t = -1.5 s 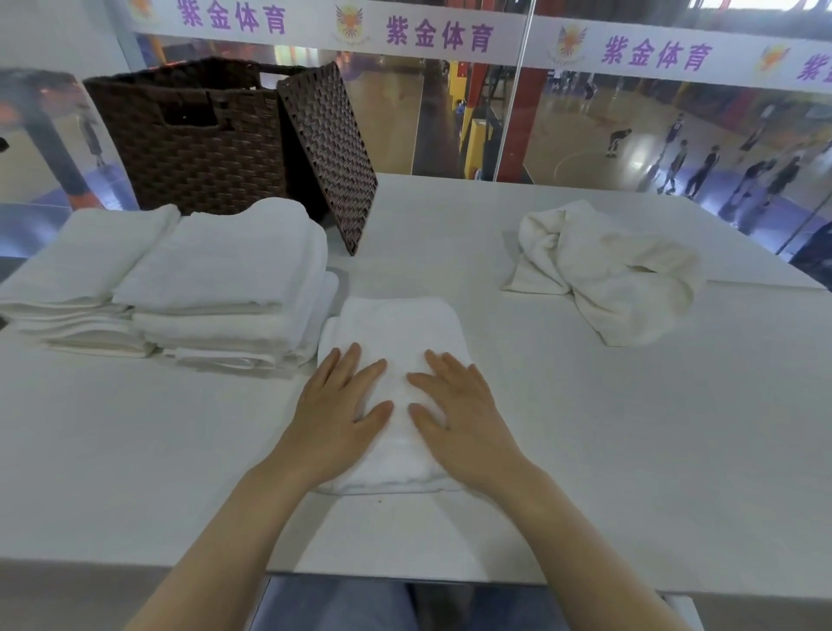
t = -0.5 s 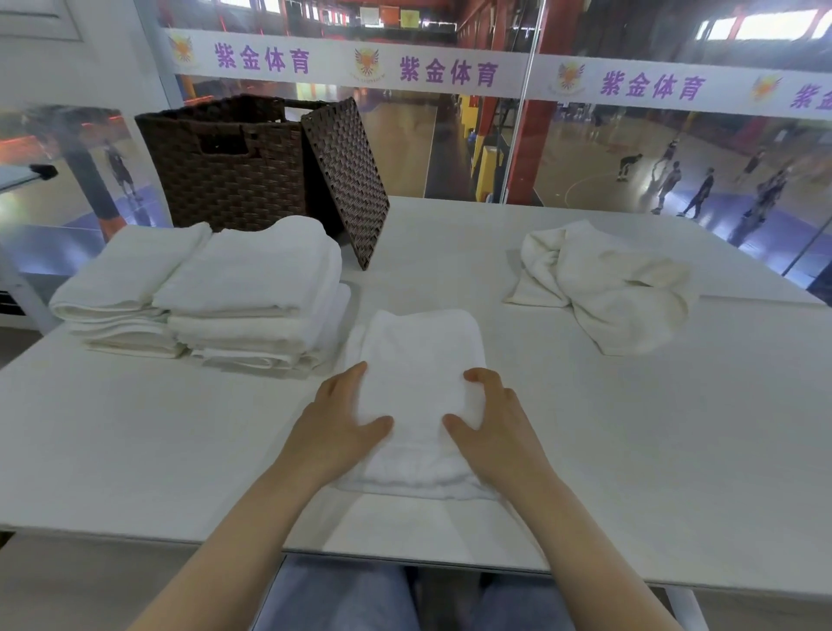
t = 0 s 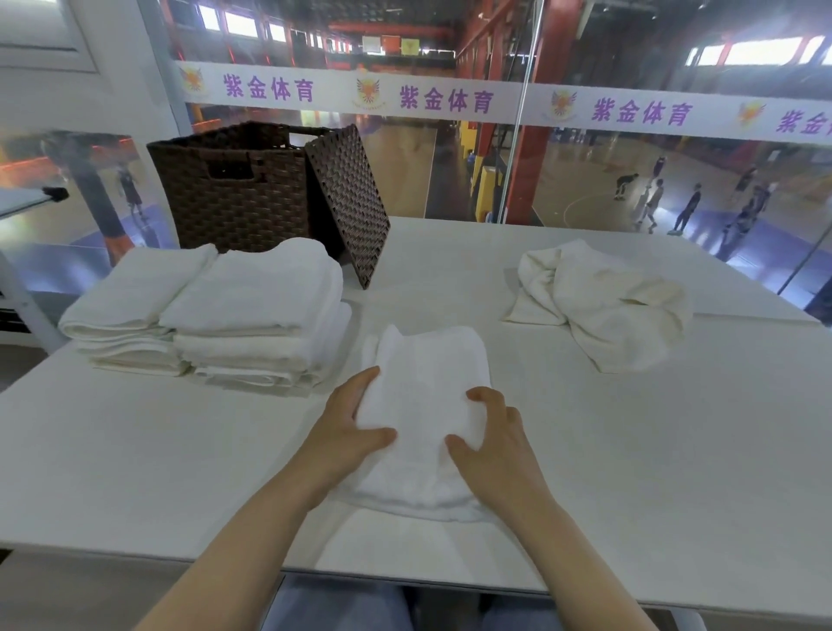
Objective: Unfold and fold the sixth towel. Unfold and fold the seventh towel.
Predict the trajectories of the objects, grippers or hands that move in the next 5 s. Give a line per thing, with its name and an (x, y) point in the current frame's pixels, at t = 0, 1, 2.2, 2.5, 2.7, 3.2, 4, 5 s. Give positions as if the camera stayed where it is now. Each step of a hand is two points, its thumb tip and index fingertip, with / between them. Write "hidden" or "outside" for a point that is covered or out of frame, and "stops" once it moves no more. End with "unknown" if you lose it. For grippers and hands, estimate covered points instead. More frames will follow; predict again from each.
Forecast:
white folded towel: (421, 419) (241, 224) (280, 263) stops
cream towel: (605, 306) (605, 306) (605, 306) (605, 306) (599, 295) (598, 311) (599, 378) (571, 377)
left hand: (396, 431)/(380, 366) (196, 231)/(183, 161) (402, 301)/(399, 269) (492, 398)/(488, 366) (497, 402)/(496, 373) (492, 398)/(489, 372) (526, 409)/(538, 403) (498, 325)/(496, 316)
right hand: (451, 432)/(467, 390) (267, 204)/(267, 170) (491, 359)/(495, 330) (593, 372)/(617, 346) (594, 360)/(603, 352) (580, 393)/(582, 394) (590, 464)/(586, 467) (584, 421)/(572, 423)

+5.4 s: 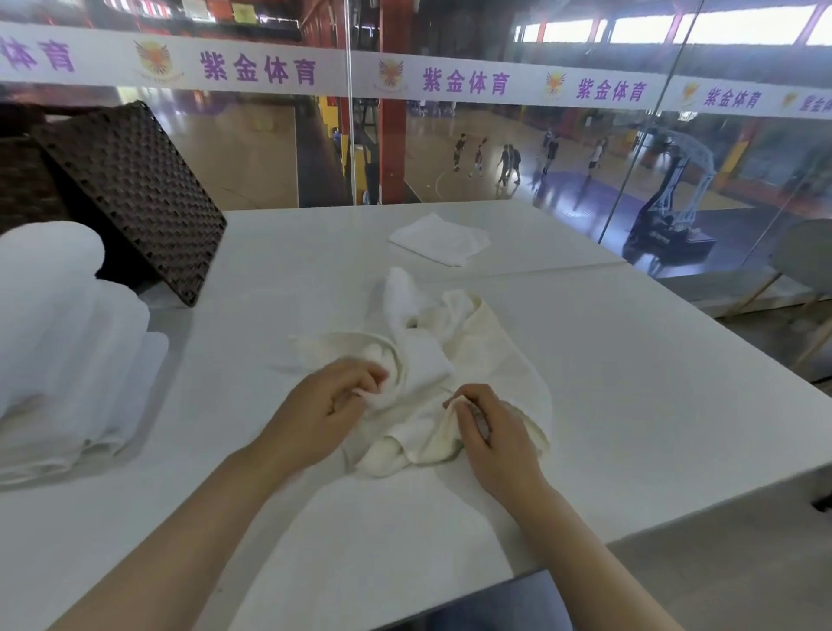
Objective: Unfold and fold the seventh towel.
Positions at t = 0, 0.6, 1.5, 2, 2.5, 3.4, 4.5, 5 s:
cream towel: (435, 375) (413, 389) (418, 392) (442, 347) (439, 268) (367, 234) (318, 205) (314, 175)
left hand: (360, 401)/(377, 405) (310, 339)/(303, 394) (418, 304)/(430, 323) (394, 343)/(395, 319) (286, 285)/(297, 290) outside outside outside
right hand: (462, 403)/(454, 405) (405, 421)/(392, 399) (433, 300)/(420, 278) (460, 218)/(457, 216) (517, 85)/(516, 98) outside outside outside

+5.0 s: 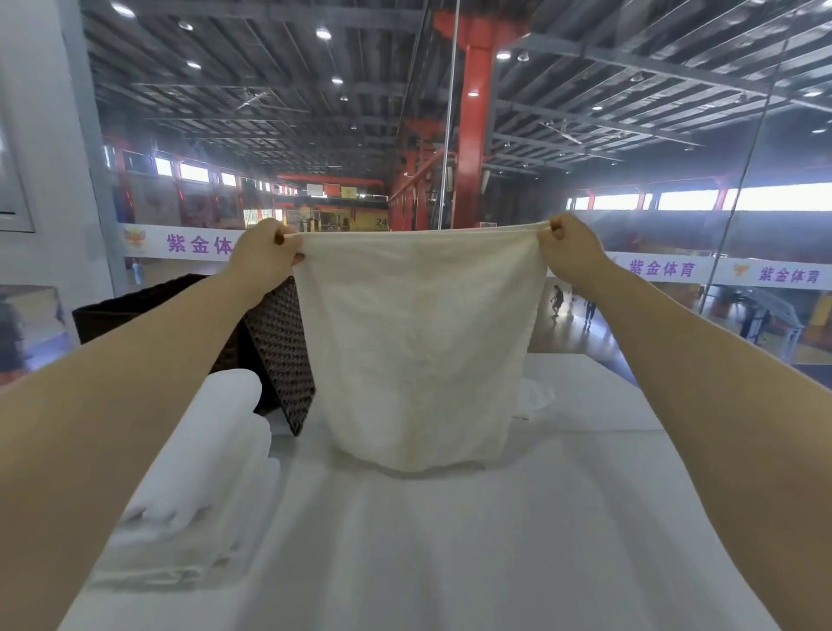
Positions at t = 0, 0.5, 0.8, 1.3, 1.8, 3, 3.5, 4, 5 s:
cream towel: (419, 345) (431, 334) (427, 369) (424, 432) (425, 449) (460, 493) (456, 511) (457, 518) (402, 529)
left hand: (301, 241)/(295, 250) (300, 225)/(306, 234) (296, 194)/(300, 198) (319, 347)/(320, 358) (333, 419)/(334, 425) (394, 562)/(396, 566) (433, 552)/(416, 512) (443, 581)/(415, 502) (395, 553)/(352, 506)
right hand: (547, 226)/(543, 231) (562, 229)/(567, 228) (578, 206)/(605, 194) (517, 356)/(516, 350) (516, 437)/(514, 440) (593, 512)/(584, 509) (563, 506)/(575, 517) (523, 435)/(529, 429) (442, 521)/(458, 491)

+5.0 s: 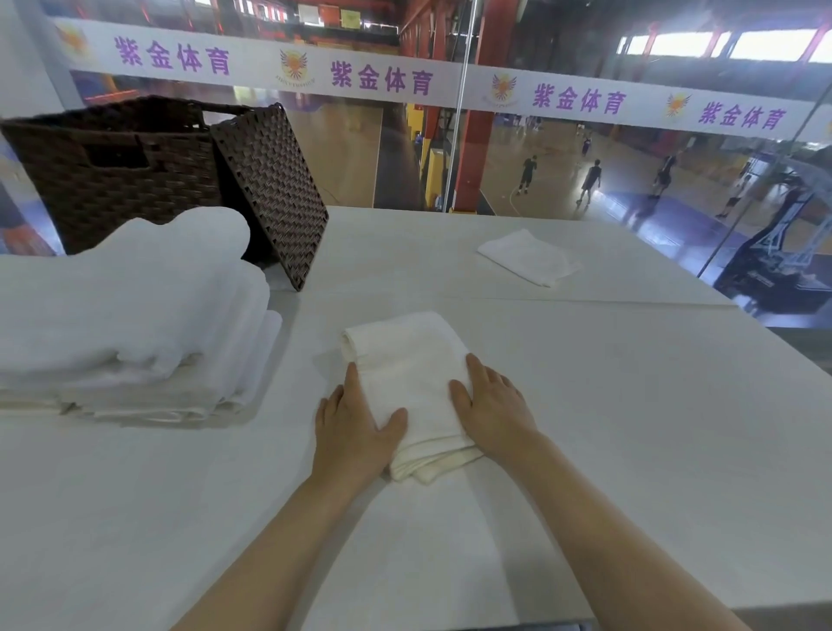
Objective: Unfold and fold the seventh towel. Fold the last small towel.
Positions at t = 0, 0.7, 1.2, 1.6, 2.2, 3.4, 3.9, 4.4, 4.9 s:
cream towel: (413, 388) (400, 358) (103, 223) outside outside outside stops
small white towel: (528, 256) (528, 256) (528, 256) (528, 256) (528, 256) (528, 256) (528, 256) (526, 258) (509, 271)
left hand: (405, 408)/(358, 362) (351, 375)/(335, 297) (36, 225)/(5, 125) outside outside (313, 280)/(325, 236) (399, 367)/(399, 340) stops
right hand: (454, 381)/(472, 354) (435, 345)/(459, 324) (164, 192)/(199, 169) outside (12, 289)/(52, 256) (366, 272)/(379, 257) (518, 312)/(530, 294) (525, 290)/(533, 262) (499, 283)/(503, 280)

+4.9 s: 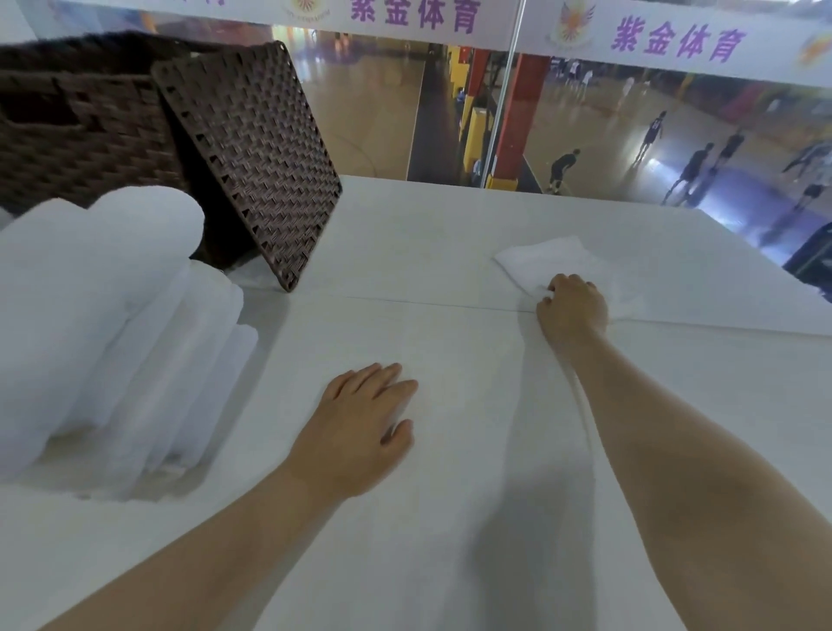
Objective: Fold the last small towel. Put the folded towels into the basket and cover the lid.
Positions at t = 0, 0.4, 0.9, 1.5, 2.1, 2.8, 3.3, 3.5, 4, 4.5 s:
small white towel: (562, 271) (481, 359) (434, 449) (430, 459) (200, 325) outside outside outside (1, 290) (1, 290)
brown woven basket with lid: (150, 137) (150, 137) (150, 137) (150, 137) (150, 137) (150, 137) (150, 137) (150, 137) (152, 132) (193, 154)
left hand: (404, 421)/(413, 381) (406, 406)/(402, 407) (384, 459)/(386, 442) (360, 557)/(356, 442) (9, 385)/outside outside outside outside (133, 98)/(134, 85) (207, 90)/(212, 105)
right hand: (551, 294)/(556, 289) (420, 395)/(435, 396) (462, 496)/(490, 444) (444, 524)/(483, 518) (185, 389)/(260, 266) outside outside (60, 187)/(107, 163) (159, 141)/(210, 89) (264, 137)/(270, 77)

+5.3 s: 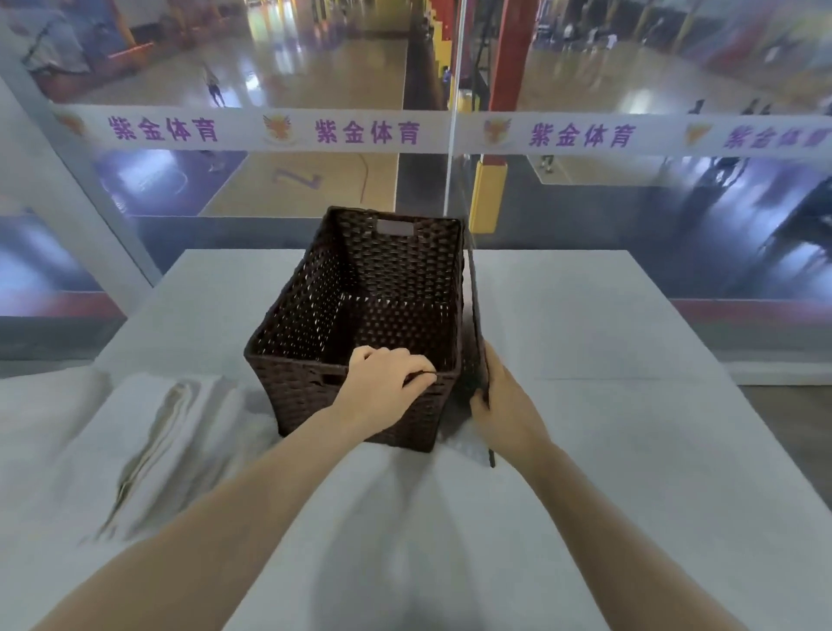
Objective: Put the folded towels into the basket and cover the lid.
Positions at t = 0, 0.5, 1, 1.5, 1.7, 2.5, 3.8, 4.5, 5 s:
brown woven basket with lid: (370, 325) (455, 410) (479, 444) (496, 426) stops
stack of folded white towels: (169, 462) (169, 462) (169, 462) (169, 462) (169, 462) (169, 462) (249, 495) (257, 500) (250, 473)
left hand: (432, 367)/(436, 373) (603, 534)/(597, 527) (671, 625)/(659, 613) (615, 579)/(612, 562) (511, 517)/(520, 501) (34, 539)/(6, 528) (134, 501)/(131, 485) (158, 509)/(145, 473) (144, 484)/(139, 429)
right hand: (480, 393)/(475, 331) (647, 553)/(630, 467) (696, 623)/(678, 528) (729, 593)/(707, 496) (603, 501)/(588, 430) (110, 378)/(146, 342) (216, 466)/(257, 471) (233, 486)/(236, 500) (201, 457)/(257, 459)

